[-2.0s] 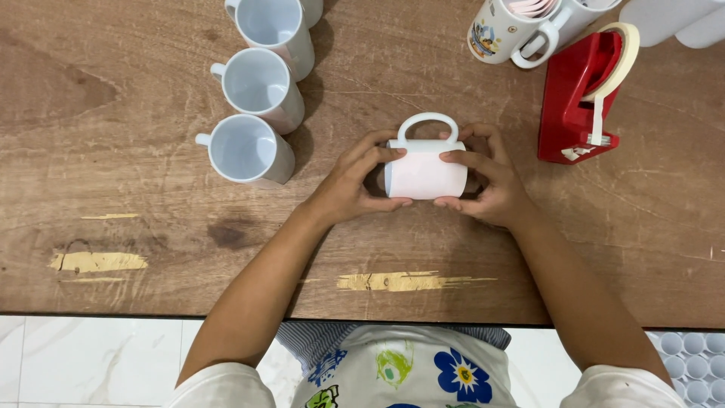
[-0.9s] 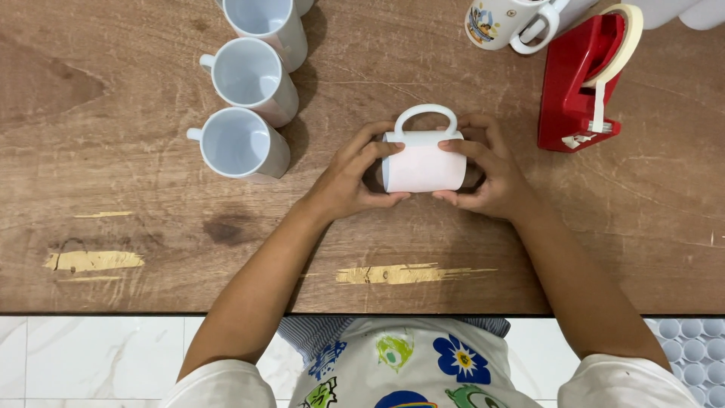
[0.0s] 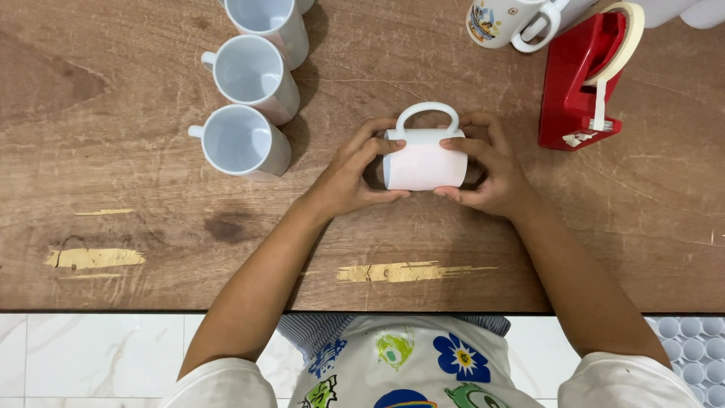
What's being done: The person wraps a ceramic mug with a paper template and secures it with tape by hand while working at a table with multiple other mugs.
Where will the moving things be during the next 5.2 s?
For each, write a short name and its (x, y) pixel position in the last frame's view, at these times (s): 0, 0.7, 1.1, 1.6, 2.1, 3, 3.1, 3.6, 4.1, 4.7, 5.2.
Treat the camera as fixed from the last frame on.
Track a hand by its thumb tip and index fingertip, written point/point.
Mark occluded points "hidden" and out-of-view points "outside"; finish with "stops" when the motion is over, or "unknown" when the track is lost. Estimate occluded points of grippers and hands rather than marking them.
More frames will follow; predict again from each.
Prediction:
small piece of tape: hidden hidden hidden hidden hidden hidden hidden (596, 132) (595, 135) (626, 135) (445, 124)
right hand: (435, 190)/(442, 141) (435, 188)/(443, 140) (437, 189)/(444, 136) (440, 191)/(448, 129) (595, 126)/(609, 110) (608, 111)/(607, 112) (604, 115)/(604, 115) (597, 133)/(633, 128) (591, 136)/(638, 132) (620, 130)/(629, 123) (438, 119)/(441, 115)

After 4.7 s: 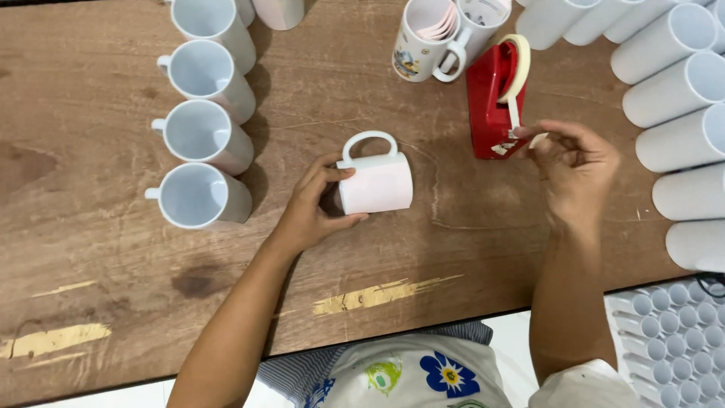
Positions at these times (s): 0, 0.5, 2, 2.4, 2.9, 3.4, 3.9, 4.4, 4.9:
small piece of tape: (537, 139) (383, 152) (376, 166) (377, 166) (375, 167) (371, 168) (369, 168) hidden hidden
right hand: (531, 136)/(537, 129) (376, 149)/(379, 146) (374, 172)/(373, 168) (374, 174)/(374, 170) (374, 174)/(375, 171) (369, 175)/(370, 173) (365, 178)/(368, 168) (369, 174)/(407, 150) (378, 165)/(413, 142)

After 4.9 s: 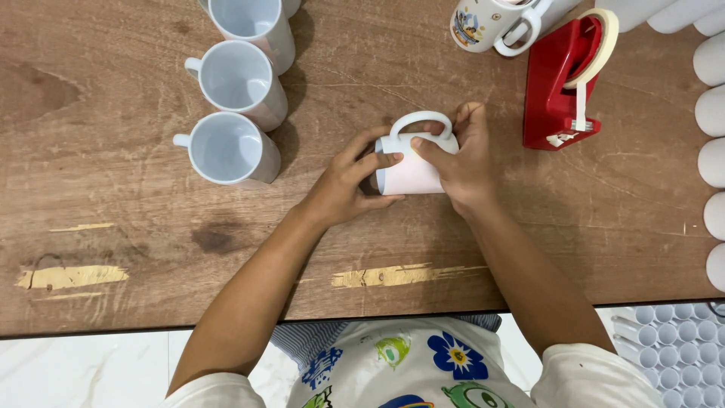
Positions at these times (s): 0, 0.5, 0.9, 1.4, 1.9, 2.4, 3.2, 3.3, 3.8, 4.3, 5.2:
white mug with pale pink paper wrap: (415, 164) (416, 165) (415, 160) (416, 152) (419, 150) (418, 151) (419, 151) (419, 150) (417, 148) stops
small piece of tape: hidden hidden hidden hidden hidden hidden (582, 133) (582, 132) (618, 126) (463, 161) (472, 138)
left hand: (398, 195)/(400, 158) (399, 196)/(401, 158) (401, 191)/(400, 150) (402, 188)/(394, 139) (405, 187)/(395, 137) (402, 188)/(394, 139) (402, 189)/(393, 138) (403, 187)/(393, 137) (403, 186)/(391, 135) (406, 178)/(391, 125) (406, 177)/(389, 124)
right hand: (422, 140)/(464, 118) (418, 148)/(450, 118) (427, 141)/(451, 108) (534, 127)/(540, 116) (591, 105)/(581, 111) (606, 103)/(598, 101) (581, 134)/(633, 140) (581, 134)/(633, 140) (619, 128)/(656, 122) (464, 156)/(469, 152) (440, 165)/(478, 136)

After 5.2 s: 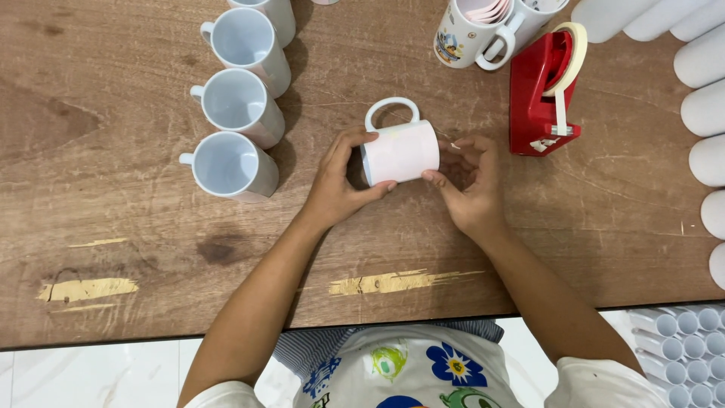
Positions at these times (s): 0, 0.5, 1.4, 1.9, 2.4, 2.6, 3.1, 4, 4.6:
small piece of tape: (454, 146) (453, 143) (461, 153) (410, 181) (407, 177) (406, 175) (405, 175) hidden hidden
right hand: (426, 173)/(460, 145) (425, 175)/(461, 145) (457, 159)/(469, 151) (412, 184)/(442, 160) (408, 177)/(446, 157) (407, 177)/(445, 154) (409, 174)/(426, 142) (407, 176)/(425, 162) (405, 178)/(423, 156)

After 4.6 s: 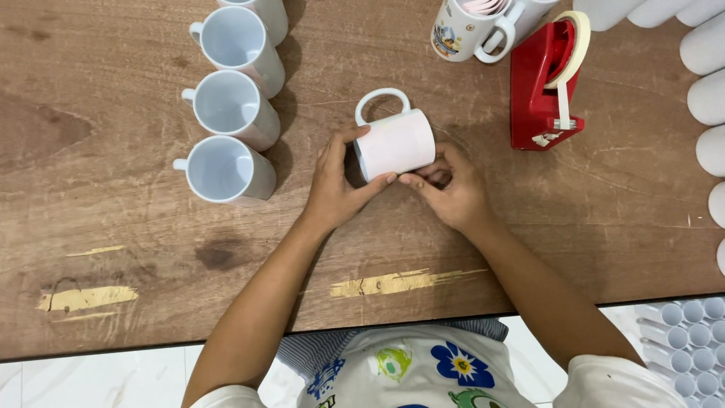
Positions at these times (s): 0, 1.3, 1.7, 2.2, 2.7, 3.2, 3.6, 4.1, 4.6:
white mug with pale pink paper wrap: (394, 144) (392, 141) (390, 139) (390, 151) (388, 162) (399, 172) (387, 168) stops
left hand: (391, 177)/(364, 133) (389, 174)/(362, 127) (387, 168)/(334, 125) (390, 199)/(385, 181) (376, 186)/(370, 195) (403, 215)/(397, 183) (369, 173)/(374, 153) stops
right hand: (404, 177)/(422, 154) (410, 171)/(421, 153) (411, 169)/(424, 155) (425, 170)/(430, 162) (407, 202)/(435, 189) (433, 179)/(444, 153) outside outside outside

